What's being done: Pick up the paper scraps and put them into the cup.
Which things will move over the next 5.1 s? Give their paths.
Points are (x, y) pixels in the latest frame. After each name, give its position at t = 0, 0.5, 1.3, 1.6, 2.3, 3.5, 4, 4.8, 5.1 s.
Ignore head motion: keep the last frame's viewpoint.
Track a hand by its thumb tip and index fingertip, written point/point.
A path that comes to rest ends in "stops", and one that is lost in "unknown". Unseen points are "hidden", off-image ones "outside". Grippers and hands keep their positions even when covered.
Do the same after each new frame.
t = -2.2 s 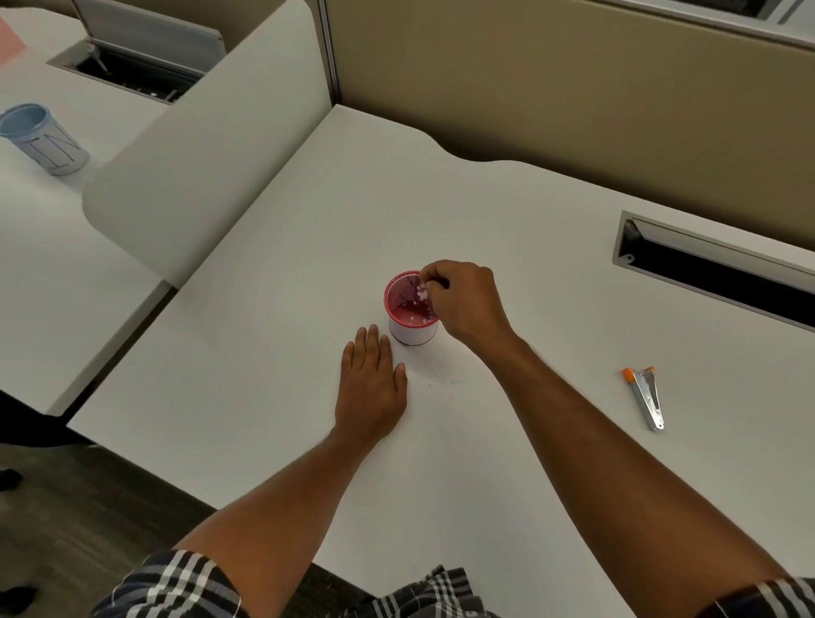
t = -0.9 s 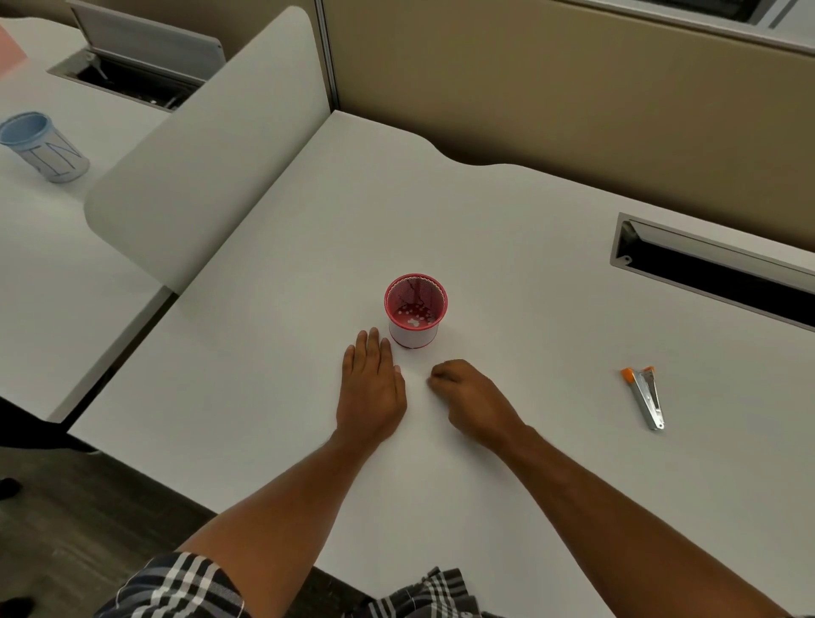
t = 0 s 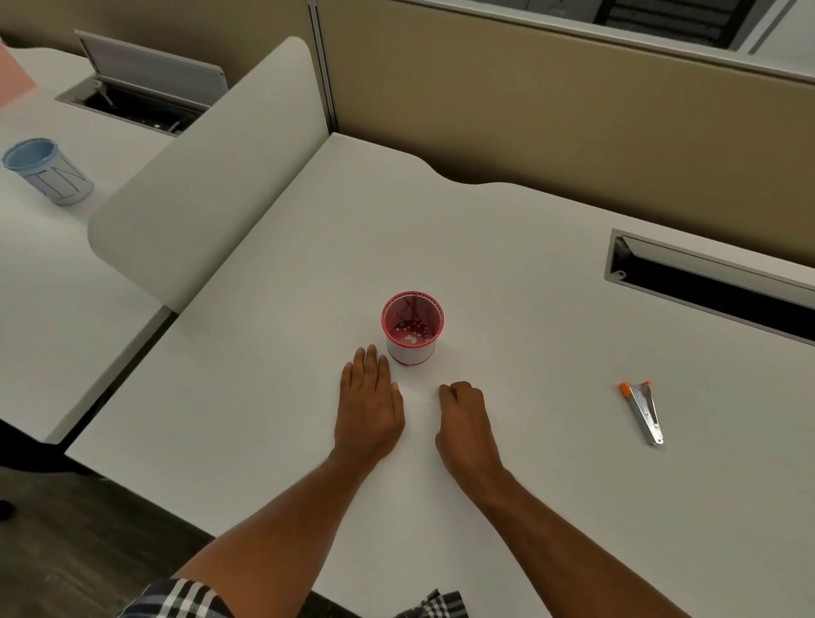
pinch of tiny white paper scraps: hidden hidden (442, 393) (447, 360) (416, 310) hidden hidden hidden hidden
right hand: (449, 418)/(446, 385) (446, 424)/(441, 409) (453, 391)/(442, 389) (446, 361)/(445, 354) (430, 308)/(417, 303) (457, 392)/(447, 385) (443, 393)/(436, 374) (428, 398)/(426, 395) (447, 388)/(439, 383)

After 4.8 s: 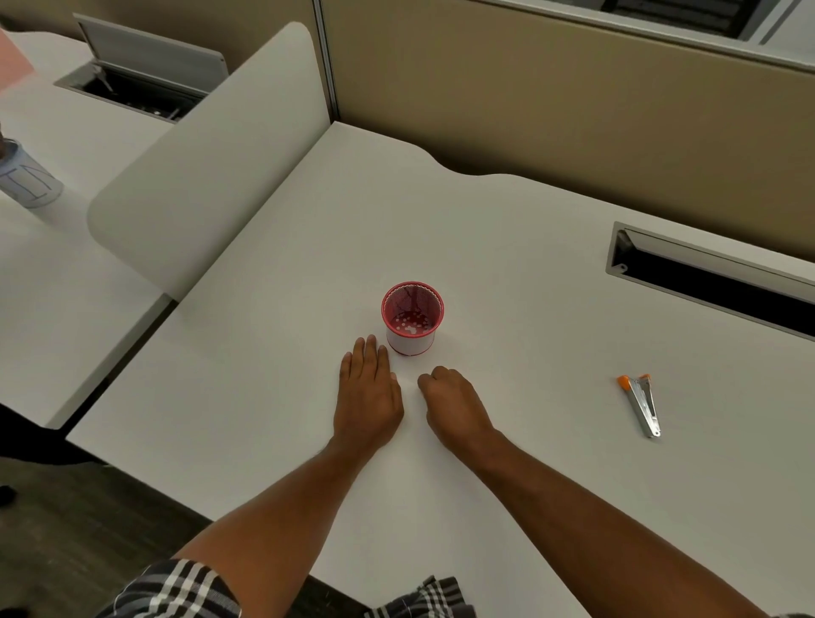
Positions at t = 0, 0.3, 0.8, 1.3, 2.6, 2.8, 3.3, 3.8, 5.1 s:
pinch of tiny white paper scraps: hidden (438, 375) (419, 310) hidden hidden hidden hidden hidden hidden
right hand: (427, 389)/(425, 386) (446, 379)/(438, 374) (432, 297)/(421, 292) (421, 302)/(412, 298) (449, 402)/(442, 390) (449, 401)/(438, 385) (436, 390)/(432, 388) (439, 393)/(437, 395) (438, 301)/(431, 299)

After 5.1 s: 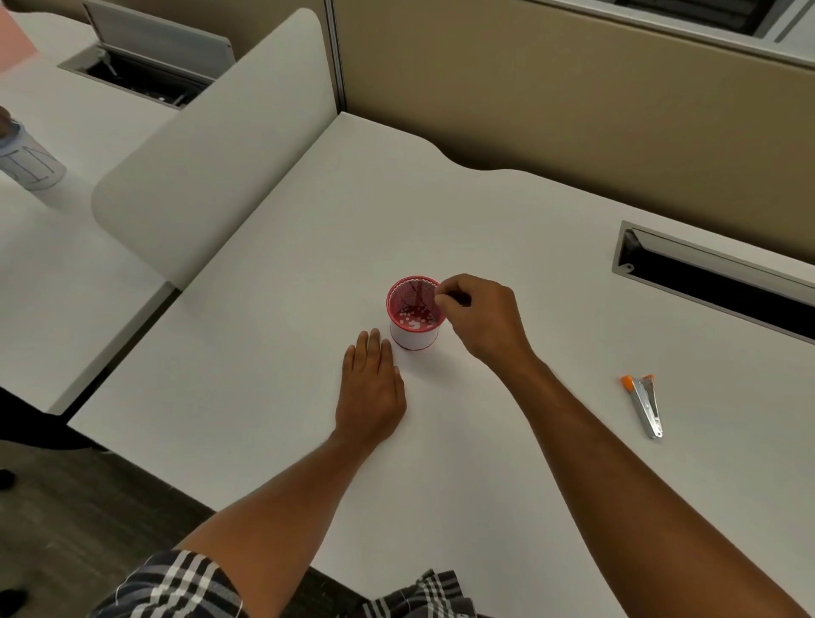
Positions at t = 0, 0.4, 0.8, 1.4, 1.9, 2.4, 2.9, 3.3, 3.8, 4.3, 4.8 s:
right hand: (444, 296)/(437, 294) (451, 392)/(459, 407) (448, 386)/(449, 396) (460, 327)/(456, 335) (453, 312)/(448, 315) (447, 387)/(445, 392) (448, 381)/(446, 387) (459, 366)/(459, 378) (431, 288)/(429, 292) (452, 389)/(450, 398) (450, 389)/(448, 398)

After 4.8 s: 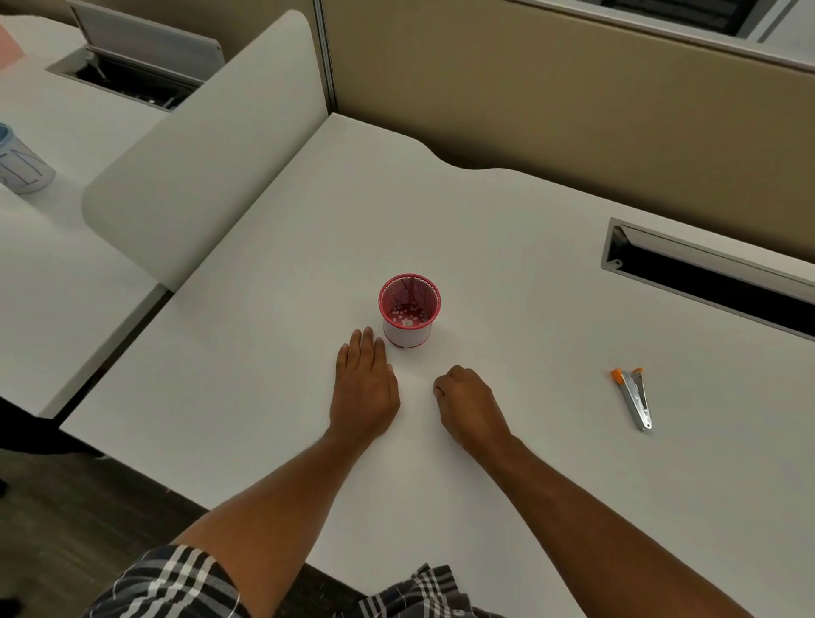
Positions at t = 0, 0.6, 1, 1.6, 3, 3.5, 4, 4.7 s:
right hand: (443, 386)/(441, 395) (451, 379)/(451, 388) (438, 285)/(431, 295) (451, 292)/(435, 288) (443, 398)/(439, 379) (442, 393)/(438, 376) (461, 384)/(454, 380) (455, 382)/(444, 371)

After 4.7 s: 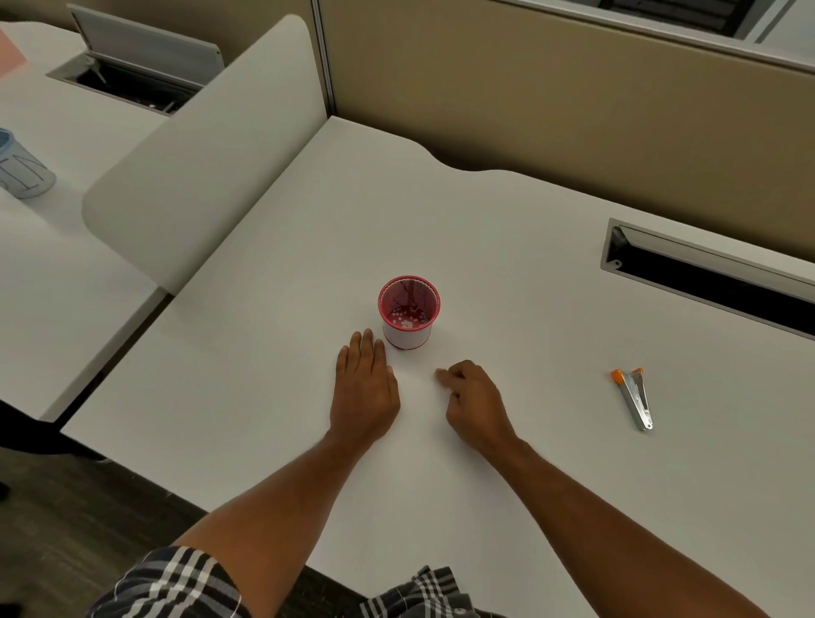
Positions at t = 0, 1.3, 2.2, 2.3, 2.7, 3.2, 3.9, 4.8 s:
right hand: (456, 383)/(444, 372) (445, 374)/(442, 384) (430, 295)/(428, 300) (441, 293)/(433, 298) (450, 365)/(438, 338) (453, 389)/(434, 366) (443, 376)/(440, 377) (451, 375)/(450, 383)

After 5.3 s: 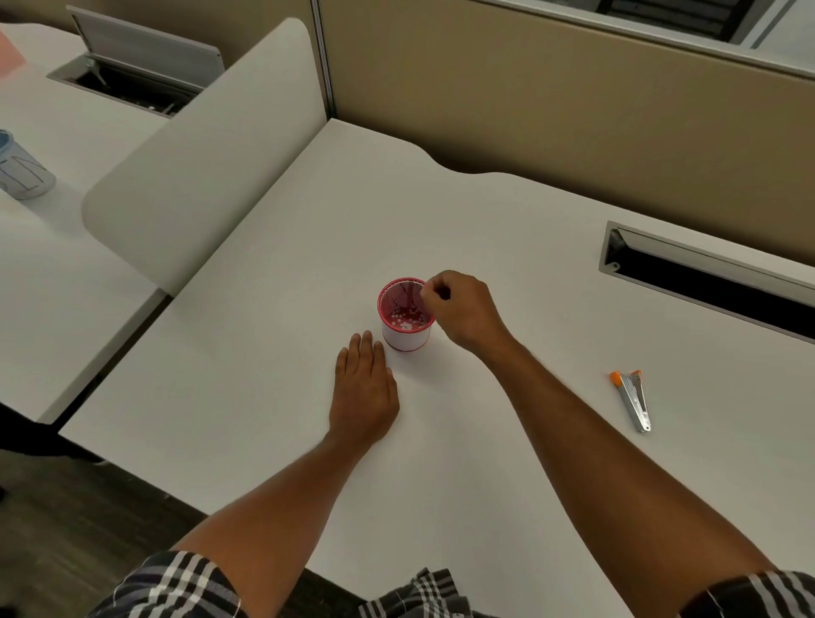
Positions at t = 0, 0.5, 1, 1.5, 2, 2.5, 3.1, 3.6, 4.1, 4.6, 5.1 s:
left hand: (383, 371)/(374, 346) (384, 371)/(374, 346) (383, 372)/(374, 346) (383, 373)/(374, 347) (383, 372)/(374, 348) (394, 376)/(373, 347) (486, 428)/(457, 388) (478, 423)/(474, 386) (451, 433)/(474, 392) (447, 420)/(464, 391) (465, 419)/(489, 399)
right hand: (428, 289)/(425, 297) (430, 298)/(418, 297) (415, 296)/(416, 295) (421, 290)/(408, 290) (450, 284)/(434, 279) (504, 429)/(494, 429) (615, 514)/(605, 511) outside/(813, 470) (581, 464)/(569, 464) (519, 436)/(509, 429) (488, 406)/(479, 404)

